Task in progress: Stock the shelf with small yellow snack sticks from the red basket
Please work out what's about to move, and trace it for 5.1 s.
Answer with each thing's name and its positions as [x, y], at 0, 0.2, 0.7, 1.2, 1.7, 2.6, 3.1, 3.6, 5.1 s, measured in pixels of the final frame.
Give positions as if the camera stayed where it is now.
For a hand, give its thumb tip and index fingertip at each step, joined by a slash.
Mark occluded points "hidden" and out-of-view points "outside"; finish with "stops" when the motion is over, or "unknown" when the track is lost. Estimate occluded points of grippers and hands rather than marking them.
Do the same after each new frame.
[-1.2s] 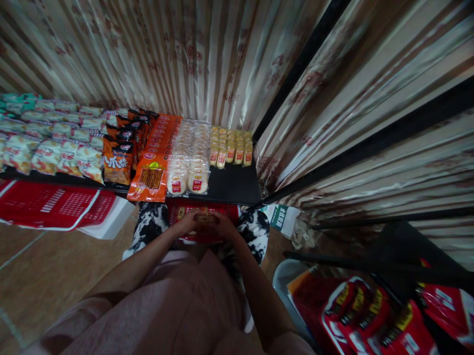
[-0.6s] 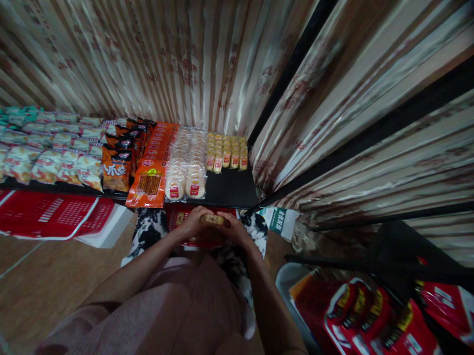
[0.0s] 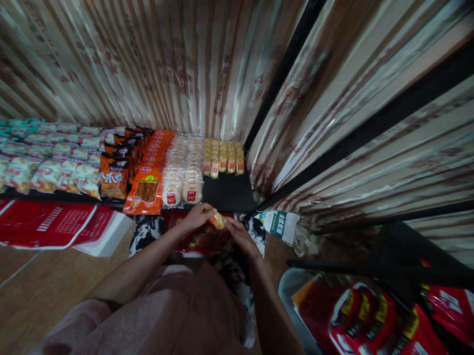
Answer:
small yellow snack stick: [216, 220] [218, 220] [222, 220] [225, 221] [225, 216] [228, 195] [228, 185] [228, 177] [225, 169]
left hand: [216, 211]/[215, 214] [219, 208]/[214, 216] [221, 210]/[215, 219] [222, 216]/[218, 227] [223, 214]/[222, 222] [224, 201]/[222, 198] [223, 197]/[224, 190] [226, 186]/[225, 180] [226, 181]/[225, 177]
right hand: [224, 220]/[217, 219] [227, 218]/[219, 221] [230, 214]/[226, 223] [229, 208]/[223, 214] [230, 199]/[226, 208] [229, 199]/[227, 196] [230, 190]/[230, 185] [230, 183]/[230, 180] [228, 180]/[226, 173]

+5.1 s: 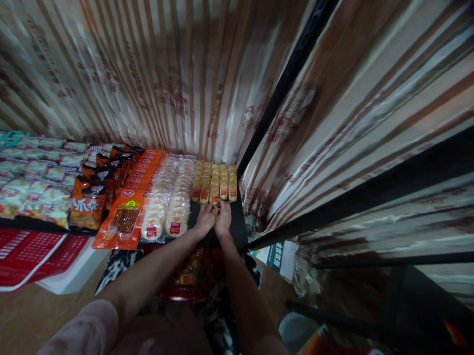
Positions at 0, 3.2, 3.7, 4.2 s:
right hand: [218, 209]/[216, 200] [189, 279]/[181, 275] [200, 276]/[192, 274] [204, 279]/[199, 276]

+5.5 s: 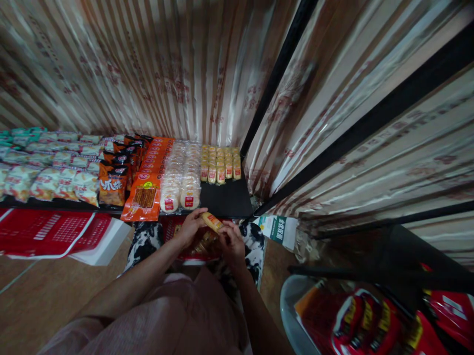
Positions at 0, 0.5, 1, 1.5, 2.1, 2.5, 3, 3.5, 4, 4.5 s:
small yellow snack stick: [213, 223] [215, 220] [217, 216] [223, 212] [228, 204] [234, 198] [235, 187] [232, 181] [230, 176] [230, 176]
left hand: [208, 222]/[208, 210] [211, 215]/[213, 206] [213, 213]/[214, 199] [217, 215]/[217, 204] [225, 212]/[223, 207] [222, 208]/[228, 204] [225, 201]/[229, 190] [223, 197]/[229, 185] stops
right hand: [223, 232]/[218, 233] [224, 234]/[218, 233] [228, 226]/[230, 220] [233, 214]/[236, 210] [231, 206]/[235, 202] [232, 202]/[239, 195] [234, 191]/[239, 183] unknown

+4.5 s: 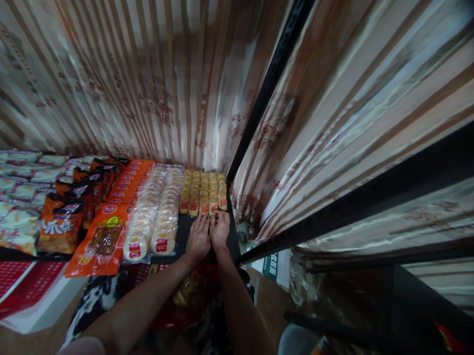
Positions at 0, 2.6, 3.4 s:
left hand: [207, 233]/[210, 220] [150, 343]/[158, 330] [154, 335]/[159, 330]
right hand: [214, 217]/[213, 213] [168, 339]/[165, 325] [169, 336]/[167, 324]

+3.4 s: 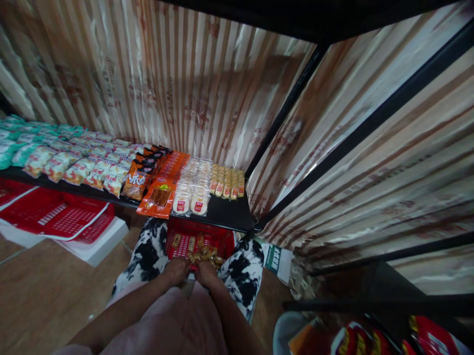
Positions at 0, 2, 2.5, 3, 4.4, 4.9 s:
small yellow snack stick: hidden hidden hidden hidden [218, 228] [222, 216]

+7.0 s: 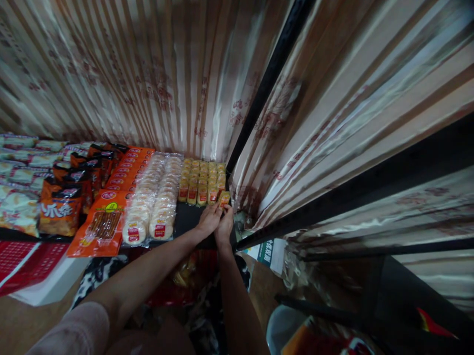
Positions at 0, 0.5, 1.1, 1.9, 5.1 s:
right hand: [220, 211]/[223, 205] [221, 209]/[222, 201] [221, 209]/[221, 198] [222, 214]/[220, 199] [170, 271]/[164, 265]

